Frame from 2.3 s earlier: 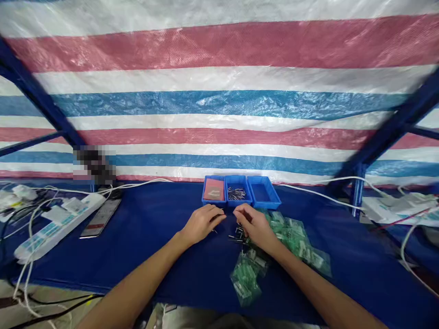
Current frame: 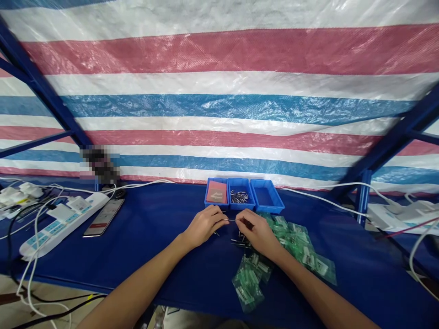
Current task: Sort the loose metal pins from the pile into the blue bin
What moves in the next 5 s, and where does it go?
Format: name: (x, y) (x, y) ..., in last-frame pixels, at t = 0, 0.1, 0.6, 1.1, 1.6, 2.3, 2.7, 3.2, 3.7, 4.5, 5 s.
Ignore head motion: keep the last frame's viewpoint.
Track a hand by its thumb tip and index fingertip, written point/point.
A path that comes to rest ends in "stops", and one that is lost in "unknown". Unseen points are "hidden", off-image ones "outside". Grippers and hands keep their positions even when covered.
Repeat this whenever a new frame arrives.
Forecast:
left hand: (227, 223)/(230, 221) (228, 222)/(230, 221) (227, 222)/(229, 219) (224, 218)/(228, 215) (221, 213)/(225, 208) (219, 211)/(226, 205) (223, 216)/(230, 211) (225, 219)/(231, 215) (225, 218)/(229, 215) (226, 220)/(231, 219) (228, 217)/(230, 213)
right hand: (238, 220)/(239, 227) (238, 219)/(240, 227) (238, 217)/(240, 227) (239, 218)/(239, 224) (243, 215)/(241, 220) (244, 215)/(242, 219) (242, 215)/(241, 220) (240, 217)/(238, 223) (240, 217)/(238, 222) (239, 219)/(232, 219) (239, 218)/(230, 218)

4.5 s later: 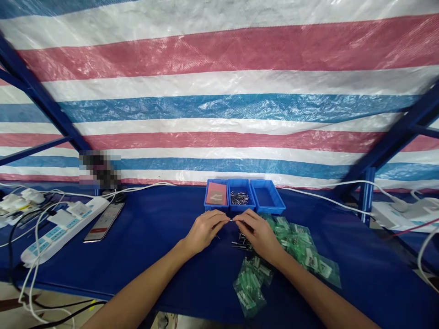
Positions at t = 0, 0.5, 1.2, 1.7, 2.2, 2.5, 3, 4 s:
thin metal pin: (231, 219) (231, 220) (231, 219) (231, 220) (244, 206) (249, 204) (246, 207) (245, 205)
right hand: (239, 221)/(231, 222) (239, 221)/(230, 221) (240, 220)/(232, 221) (239, 220)/(233, 222) (250, 210)/(245, 209) (253, 207)/(249, 208) (250, 207)/(244, 207) (248, 210)/(246, 209)

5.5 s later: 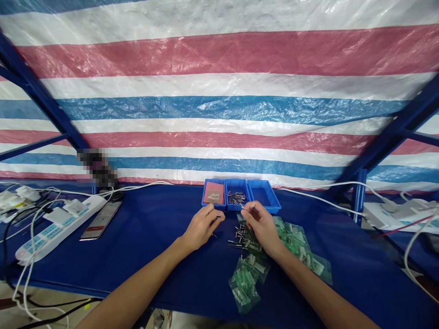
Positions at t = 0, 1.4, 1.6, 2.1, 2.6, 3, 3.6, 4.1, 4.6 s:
thin metal pin: (242, 207) (243, 204) (239, 208) (230, 218) (233, 215) (233, 214) (232, 216) (230, 217) (236, 211)
pile of loose metal pins: hidden hidden hidden hidden hidden hidden (212, 231) (219, 233) (223, 230)
left hand: (221, 219)/(224, 219) (225, 221)/(228, 221) (226, 219)/(228, 220) (225, 220)/(226, 216) (226, 227)/(228, 220) (226, 228)/(229, 221) (222, 243)/(224, 224) (231, 240)/(232, 225) (228, 235)/(229, 226)
right hand: (243, 209)/(246, 213) (246, 205)/(242, 206) (237, 215)/(234, 213) (237, 218)/(236, 224) (241, 213)/(241, 222) (241, 213)/(241, 221) (240, 214)/(240, 223) (239, 215)/(238, 223) (244, 210)/(243, 218)

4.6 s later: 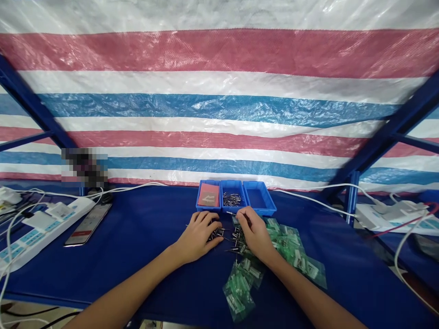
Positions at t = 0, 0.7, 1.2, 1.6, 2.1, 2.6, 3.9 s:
pile of loose metal pins: (217, 233) (216, 233) (224, 236) (233, 235) (230, 236) (224, 238) (218, 237)
left hand: (222, 238)/(223, 228) (221, 250)/(217, 222) (228, 255)/(222, 223) (237, 253)/(234, 223) (236, 251)/(232, 226) (232, 248)/(230, 230) (228, 244)/(222, 241)

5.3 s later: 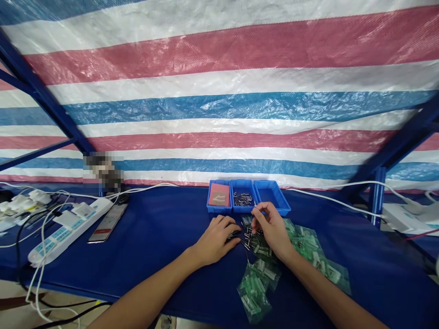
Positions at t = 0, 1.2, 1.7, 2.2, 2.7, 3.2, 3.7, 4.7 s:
thin metal pin: (251, 215) (250, 209) (251, 209) (251, 209) (251, 207) (249, 210) (250, 208) (256, 205)
pile of loose metal pins: (232, 235) (230, 232) (229, 231) (231, 230) stops
left hand: (240, 240)/(242, 231) (240, 238)/(235, 227) (239, 236)/(235, 228) (237, 232)/(236, 230) (235, 230)/(236, 226) (233, 229)/(229, 220) (233, 229)/(226, 220) (234, 229)/(232, 228)

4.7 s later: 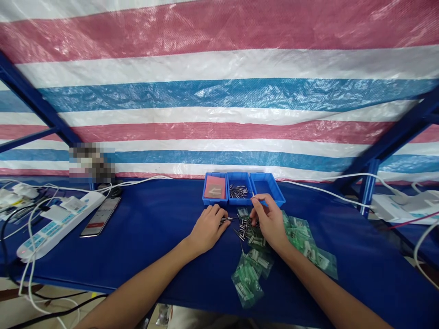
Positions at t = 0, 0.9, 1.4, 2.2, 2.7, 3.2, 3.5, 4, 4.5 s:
thin metal pin: (252, 197) (251, 200) (249, 199) (248, 198) (244, 200) (247, 199) (242, 206) (234, 217) (242, 203)
right hand: (253, 199)/(253, 201) (251, 201)/(253, 202) (252, 201)/(252, 202) (249, 202)/(250, 202) (246, 202)/(247, 212) (248, 198)/(246, 201) (238, 214)/(237, 210) (238, 217)/(238, 222) (244, 206)/(243, 203)

